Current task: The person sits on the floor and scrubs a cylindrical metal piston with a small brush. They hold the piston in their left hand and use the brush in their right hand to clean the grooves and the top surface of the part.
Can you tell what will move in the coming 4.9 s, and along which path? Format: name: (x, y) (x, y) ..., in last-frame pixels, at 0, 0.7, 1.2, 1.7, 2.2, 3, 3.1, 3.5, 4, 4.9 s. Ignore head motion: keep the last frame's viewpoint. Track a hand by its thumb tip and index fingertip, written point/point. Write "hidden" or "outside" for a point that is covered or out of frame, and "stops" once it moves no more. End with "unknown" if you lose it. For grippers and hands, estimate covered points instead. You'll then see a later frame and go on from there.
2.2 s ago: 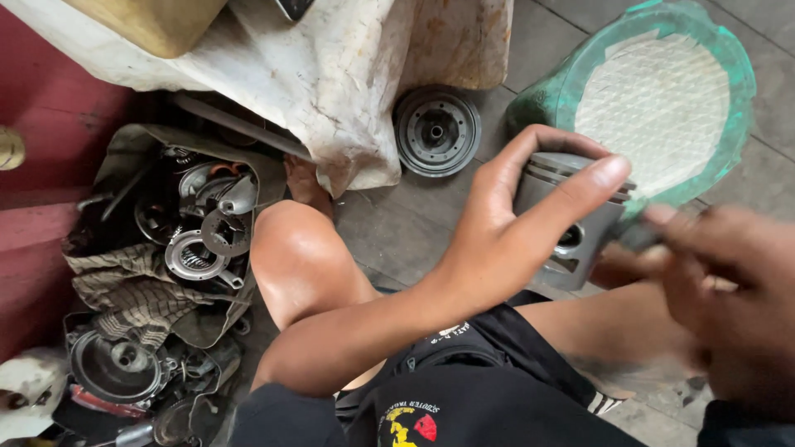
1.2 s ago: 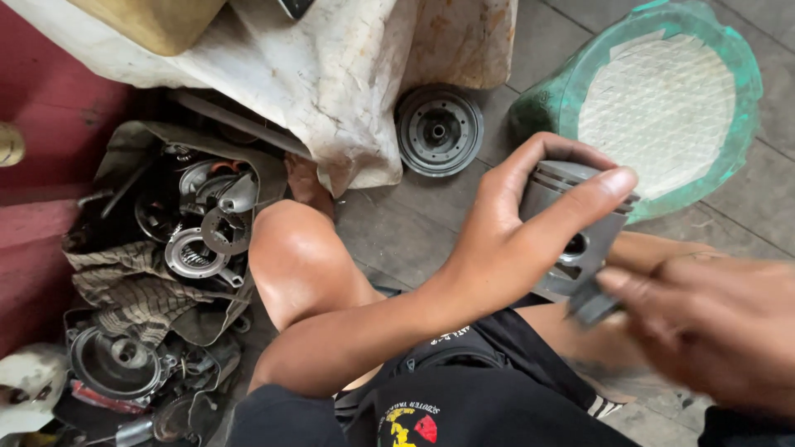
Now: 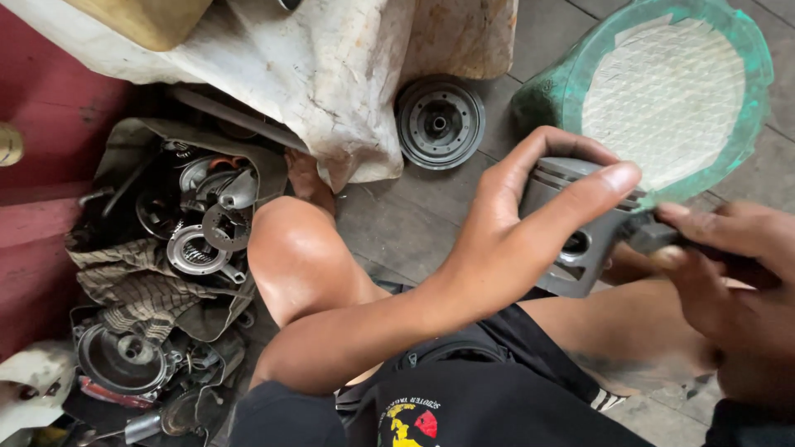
small black brush: (662, 236) (606, 297) (600, 306) (618, 281) (655, 253) (661, 250) (610, 289) (626, 284) (608, 310) (633, 265)
right hand: (662, 274)/(639, 258) (635, 286)/(609, 270) (640, 293)/(607, 296) (643, 283)/(625, 257) (652, 268)/(648, 254) (675, 291)/(642, 257) (650, 303)/(662, 311) (640, 291)/(630, 254) (636, 310)/(607, 267) (649, 286)/(632, 244)

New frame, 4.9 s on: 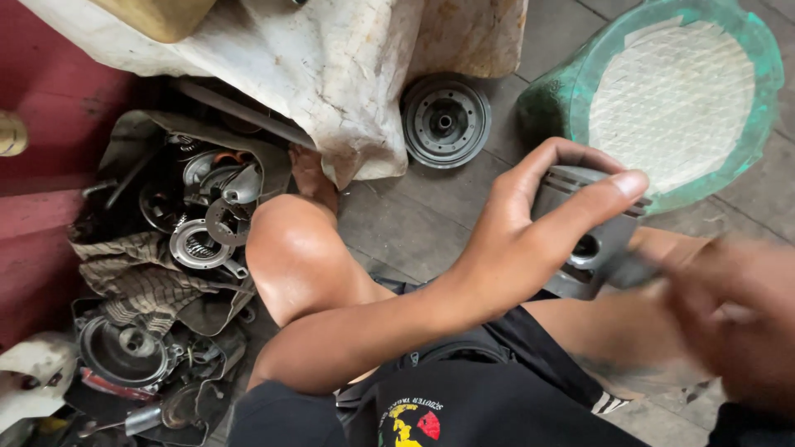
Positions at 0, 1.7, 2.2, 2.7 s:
gray metal piston: (586, 232) (621, 317) (783, 359) (620, 267)
small black brush: (642, 269) (719, 265) (702, 208) (690, 166)
left hand: (631, 183)/(621, 181) (676, 283)/(656, 259) outside (687, 329)/(693, 223)
right hand: (658, 290)/(642, 248) (695, 268)/(700, 233) unknown

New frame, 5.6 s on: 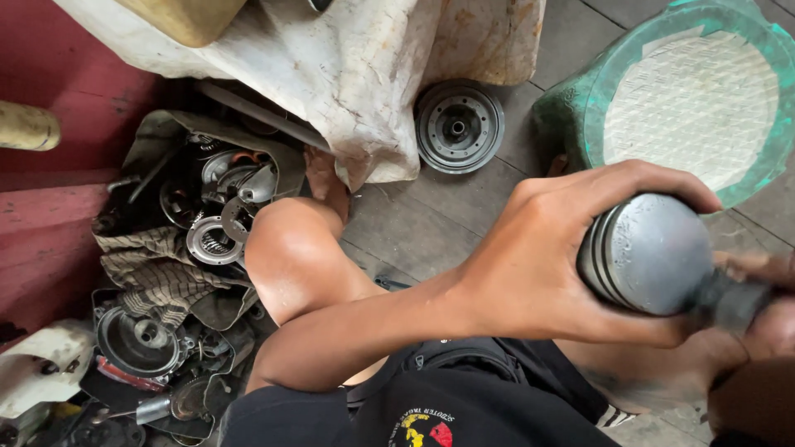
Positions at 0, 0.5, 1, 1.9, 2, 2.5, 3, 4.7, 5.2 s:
gray metal piston: (643, 255) (632, 232) (628, 245) (626, 238) (621, 242) (628, 256) (638, 277) (631, 278) (623, 196)
small black brush: hidden (711, 287) (697, 233) (663, 263) (678, 209) (689, 248) (668, 263) (685, 204) (749, 176)
left hand: (691, 319)/(706, 205) (661, 296)/(686, 173) (642, 265)/(667, 188) (631, 234)/(651, 183) (631, 236)/(651, 182) (629, 246)/(661, 197) (637, 306)/(668, 236) (622, 301)/(639, 247) (649, 244)/(658, 148)

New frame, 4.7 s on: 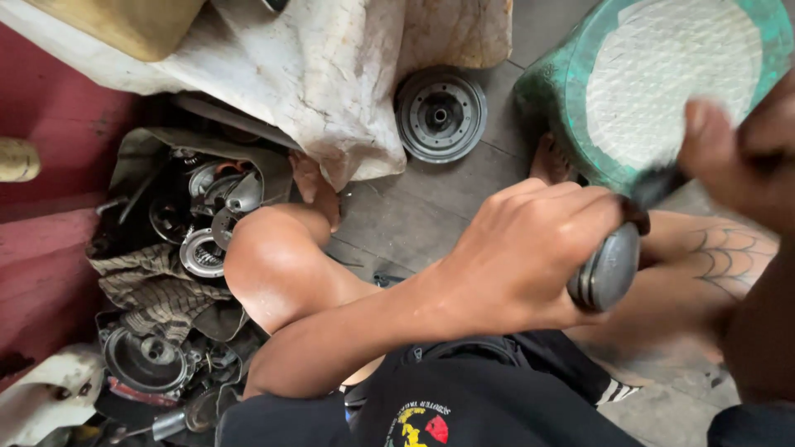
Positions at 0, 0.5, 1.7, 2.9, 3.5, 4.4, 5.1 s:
gray metal piston: (604, 264) (584, 185) (589, 200) (589, 206) (590, 199) (594, 197) (600, 204)
small black brush: (665, 181) (720, 149) (627, 215) (647, 153) (661, 149) (690, 161) (702, 234)
left hand: (598, 288)/(609, 233) (615, 230)/(610, 134) (608, 234)/(605, 158) (615, 255)/(606, 153) (630, 249)/(623, 148) (641, 249)/(639, 150) (636, 263)/(648, 167)
right hand: (701, 98)/(764, 174) (766, 44)/(763, 133) (643, 131)/(714, 199) (656, 67)/(726, 152) (680, 58)/(714, 151) (716, 73)/(746, 145) (728, 141)/(726, 152)

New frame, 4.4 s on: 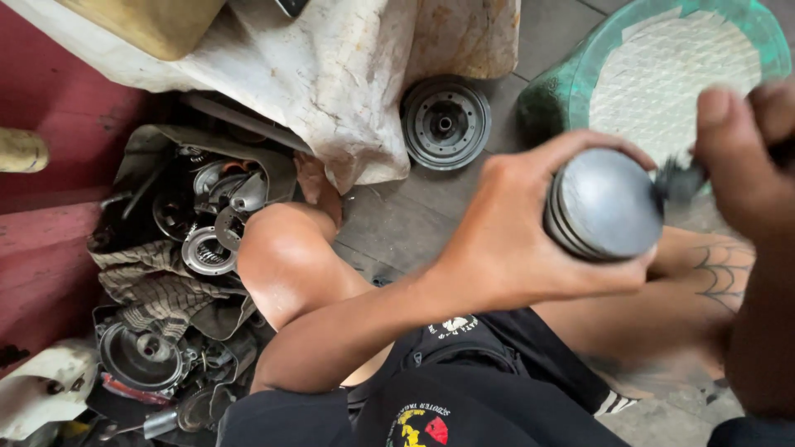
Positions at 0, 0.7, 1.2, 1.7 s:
small black brush: (693, 176) (703, 249) (705, 216) (699, 146)
left hand: (647, 258)/(648, 162) (642, 272)/(656, 179) (654, 269)/(659, 175) (668, 251)/(647, 165)
right hand: (721, 92)/(749, 162) (731, 159)/(728, 169) (745, 119)/(766, 195) (726, 71)/(749, 155)

